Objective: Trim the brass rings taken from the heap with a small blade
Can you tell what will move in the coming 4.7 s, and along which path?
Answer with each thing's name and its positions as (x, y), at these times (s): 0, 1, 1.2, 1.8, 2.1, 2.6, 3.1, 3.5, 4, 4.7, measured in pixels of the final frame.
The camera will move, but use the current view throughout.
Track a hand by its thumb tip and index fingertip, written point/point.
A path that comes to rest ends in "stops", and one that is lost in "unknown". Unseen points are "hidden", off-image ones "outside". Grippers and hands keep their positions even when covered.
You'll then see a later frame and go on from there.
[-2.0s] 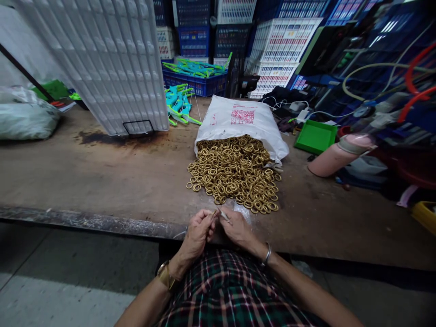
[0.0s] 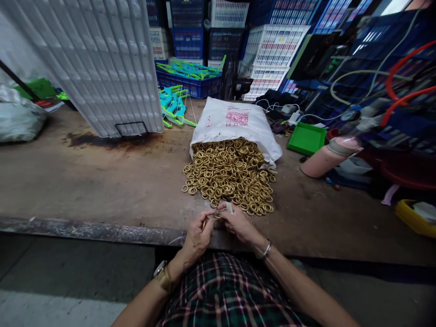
small blade: (229, 208) (225, 209) (226, 211) (217, 221) (219, 211) (218, 202) (231, 200) (231, 204) (224, 206) (222, 209)
bunch of brass rings: (206, 224) (207, 230) (207, 233) (203, 226) (204, 230) (200, 236) (202, 233) (205, 225) (205, 224) (205, 233)
left hand: (215, 220)/(216, 215) (215, 217)/(215, 223) (213, 215)/(214, 222) (211, 216)/(210, 221) (213, 222)/(212, 229) (206, 218)/(205, 224) (211, 220)/(211, 216) (209, 210)/(210, 212) (212, 211)/(212, 216) (213, 218)/(212, 221)
right hand: (220, 212)/(219, 210) (216, 211)/(220, 220) (217, 210)/(219, 220) (221, 225)/(214, 221) (221, 217)/(217, 214) (218, 203)/(217, 200) (225, 200)/(224, 204) (220, 204)/(218, 208) (214, 209)/(217, 216) (214, 209)/(217, 216)

